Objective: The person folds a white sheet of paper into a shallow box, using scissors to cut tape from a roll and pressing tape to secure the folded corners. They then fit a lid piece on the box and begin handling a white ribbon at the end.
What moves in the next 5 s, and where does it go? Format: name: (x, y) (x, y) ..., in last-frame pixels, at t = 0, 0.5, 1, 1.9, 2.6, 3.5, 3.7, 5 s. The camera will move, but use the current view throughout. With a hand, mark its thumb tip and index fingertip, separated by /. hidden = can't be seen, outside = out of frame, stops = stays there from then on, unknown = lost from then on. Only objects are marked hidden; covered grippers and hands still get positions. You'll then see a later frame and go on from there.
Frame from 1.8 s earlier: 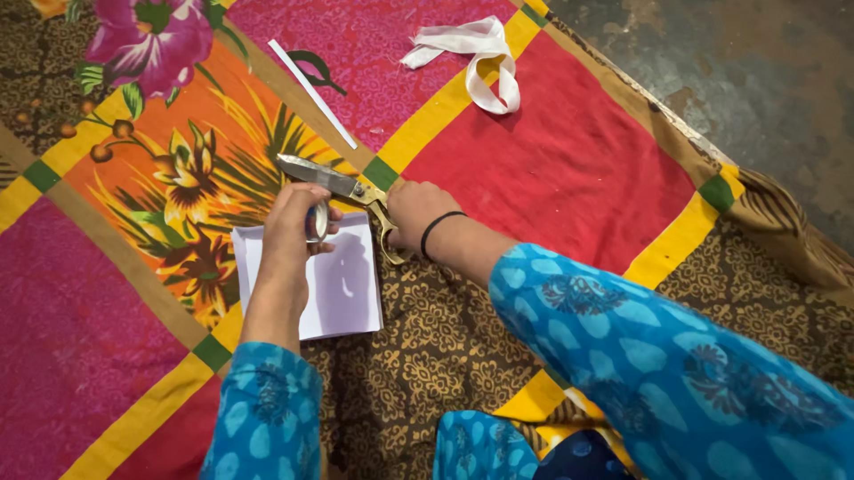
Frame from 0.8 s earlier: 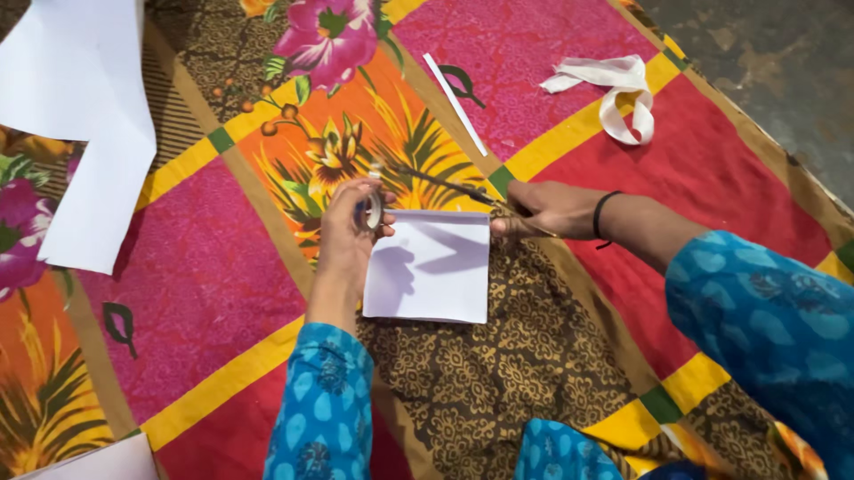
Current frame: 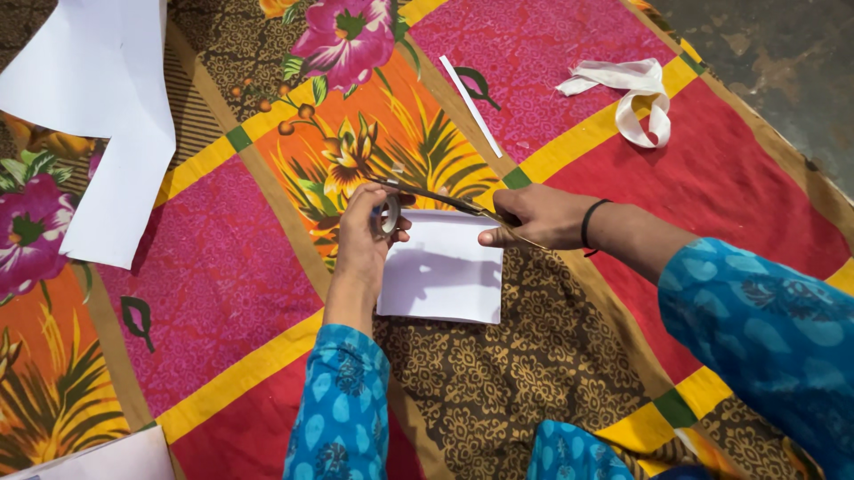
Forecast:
brass-handled scissors: (471, 208) (471, 207) (470, 210) (517, 190) stops
small roll of clear tape: (386, 215) (385, 218) (365, 222) (360, 221) (363, 222) (376, 213) (378, 214) (382, 209)
shallow white paper box: (440, 265) (440, 265) (440, 265) (440, 265) (440, 265) (417, 261) (414, 261) (408, 270)
left hand: (376, 193)/(391, 190) (373, 197)/(387, 187) (375, 188)/(369, 192) (365, 193)/(353, 192) (373, 194)/(362, 195) (390, 226)/(376, 201) (398, 220)/(378, 206) (394, 211)/(380, 197)
right hand: (482, 243)/(516, 226) (484, 243)/(521, 227) (492, 251)/(516, 219) (542, 228)/(553, 216) (396, 195)/(405, 204) (408, 212)/(403, 181) (399, 212)/(401, 184) (412, 207)/(408, 175)

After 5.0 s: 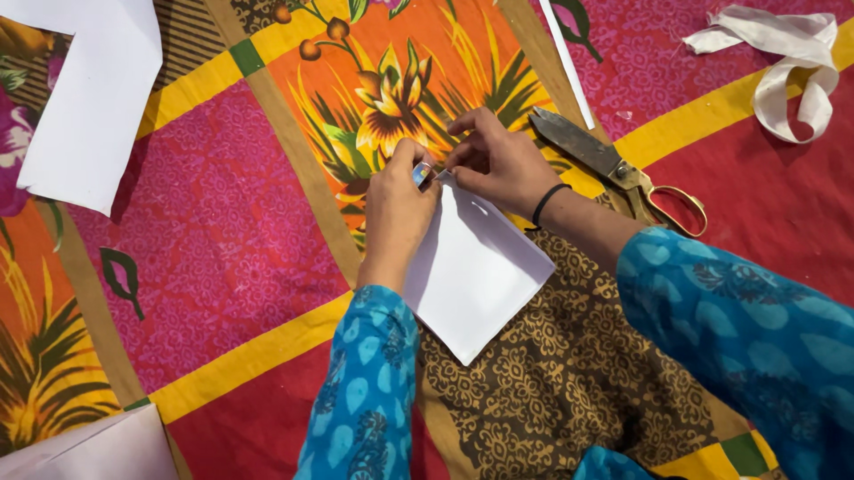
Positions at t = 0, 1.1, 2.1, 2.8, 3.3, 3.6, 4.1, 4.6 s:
brass-handled scissors: (624, 175) (624, 175) (624, 175) (624, 175) (611, 180) (617, 166) (493, 110) (474, 127)
small roll of clear tape: (422, 173) (426, 168) (458, 175) (387, 161) (390, 169) (381, 169) (418, 159) (426, 158)
shallow white paper box: (460, 267) (456, 277) (456, 277) (456, 277) (448, 274) (457, 271) (484, 278) (492, 273)
left hand: (436, 177)/(422, 158) (428, 120)/(435, 141) (494, 154)/(472, 146) (424, 146)/(393, 139) (417, 180)/(394, 153) (422, 179)/(389, 152) (462, 180)/(433, 143) (462, 173)/(440, 142)
right hand: (460, 175)/(459, 134) (524, 147)/(498, 145) (546, 143)/(518, 170) (566, 144)/(567, 136) (620, 215)/(643, 171) (638, 215)/(659, 171) (489, 148)/(528, 113) (485, 177)/(515, 128)

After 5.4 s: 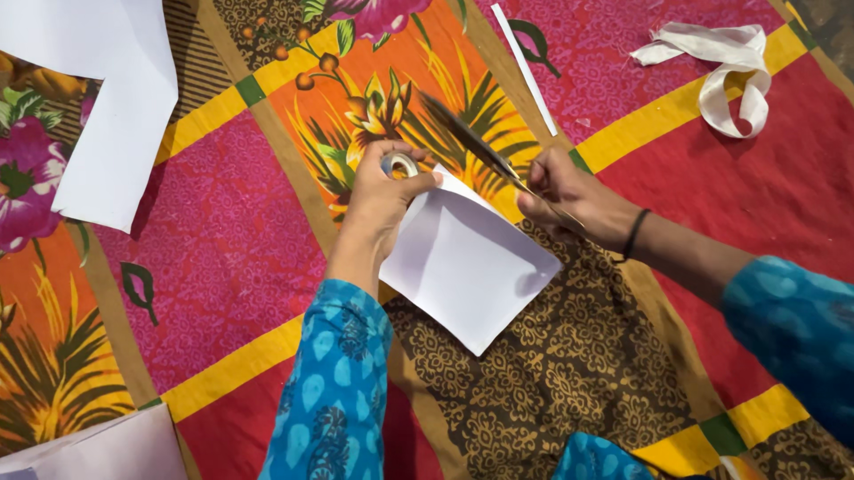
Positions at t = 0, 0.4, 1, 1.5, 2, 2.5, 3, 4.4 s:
brass-handled scissors: (510, 175) (522, 195) (507, 184) (510, 183) (508, 184) (547, 153) (554, 153) (559, 160)
small roll of clear tape: (399, 167) (395, 169) (383, 173) (384, 173) (385, 176) (393, 181) (399, 185) (407, 194)
shallow white paper box: (467, 260) (481, 255) (480, 253) (481, 253) (481, 252) (480, 253) (475, 258) (449, 292)
left hand: (438, 180)/(408, 146) (429, 179)/(405, 147) (415, 187)/(390, 149) (419, 183)/(392, 150) (419, 183)/(391, 151) (429, 192)/(400, 167) (424, 205)/(401, 169) (434, 201)/(410, 177)
right hand: (519, 196)/(533, 183) (539, 230)/(550, 191) (536, 238)/(553, 181) (537, 240)/(557, 185) (536, 240)/(558, 187) (544, 199)/(581, 151) (543, 174)/(551, 144) (450, 201)/(452, 177)

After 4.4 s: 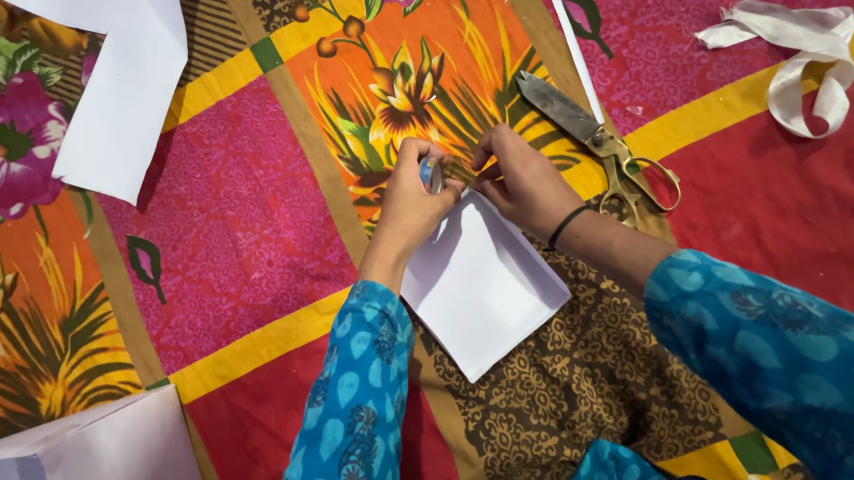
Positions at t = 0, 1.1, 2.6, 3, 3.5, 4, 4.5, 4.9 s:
small roll of clear tape: (431, 173) (437, 178) (434, 178) (438, 176) (439, 179) (437, 191) (446, 196) (443, 198)
left hand: (461, 183)/(436, 156) (460, 195)/(444, 162) (467, 193)/(443, 163) (479, 180)/(450, 158) (475, 182)/(450, 162) (457, 200)/(438, 178) (469, 206)/(446, 182) (463, 209)/(443, 175)
right hand: (479, 184)/(483, 157) (477, 187)/(488, 155) (497, 155)/(495, 133) (504, 153)/(498, 130) (496, 157)/(503, 122) (492, 187)/(489, 129) (480, 200)/(468, 133) (479, 204)/(462, 150)

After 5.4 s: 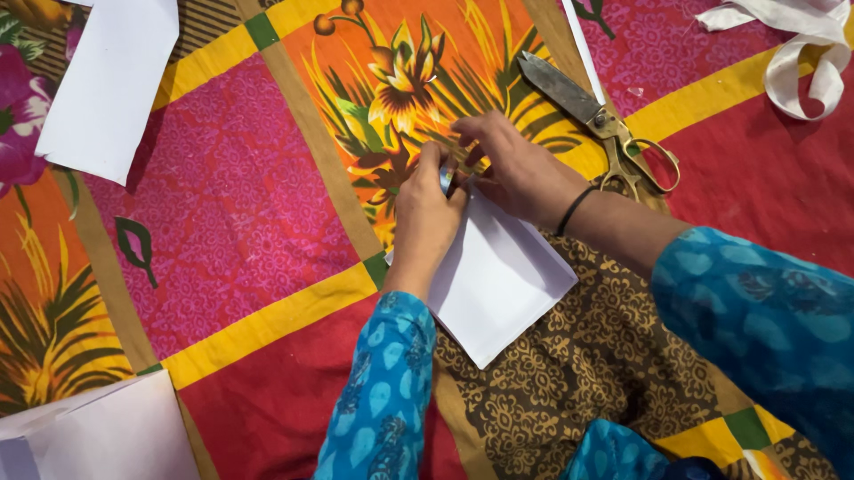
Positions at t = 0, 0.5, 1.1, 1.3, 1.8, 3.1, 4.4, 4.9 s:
right hand: (474, 181)/(457, 123) (514, 165)/(483, 123) (502, 173)/(471, 138) (503, 172)/(470, 139) (485, 188)/(467, 145) (497, 175)/(470, 138) (494, 177)/(481, 150) (482, 200)/(465, 179)

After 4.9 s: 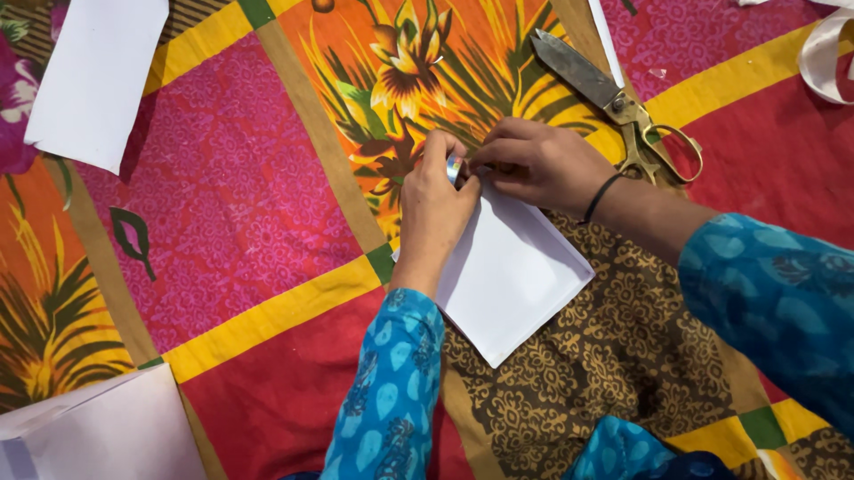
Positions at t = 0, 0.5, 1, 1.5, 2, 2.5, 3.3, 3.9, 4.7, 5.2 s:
small roll of clear tape: (455, 168) (452, 166) (443, 172) (430, 185) (443, 189) (471, 201) (533, 146) (631, 113) hidden hidden
shallow white paper box: (494, 267) (497, 268) (503, 270) (500, 270) (497, 282) (519, 286) stops
left hand: (472, 175)/(454, 149) (474, 182)/(452, 154) (462, 197)/(442, 162) (441, 197)/(428, 170) (479, 205)/(446, 170) (512, 225)/(467, 181) (523, 128)/(512, 116) (587, 54)/(592, 19) (697, 95)/outside (678, 104)/(659, 19)
right hand: (491, 185)/(474, 162) (490, 182)/(482, 166) (494, 178)/(489, 164) (496, 169)/(489, 159) (507, 165)/(499, 150) (496, 202)/(487, 148) (537, 184)/(541, 118) (632, 146)/(655, 80) (723, 82)/(745, 36) (730, 83)/(741, 43)

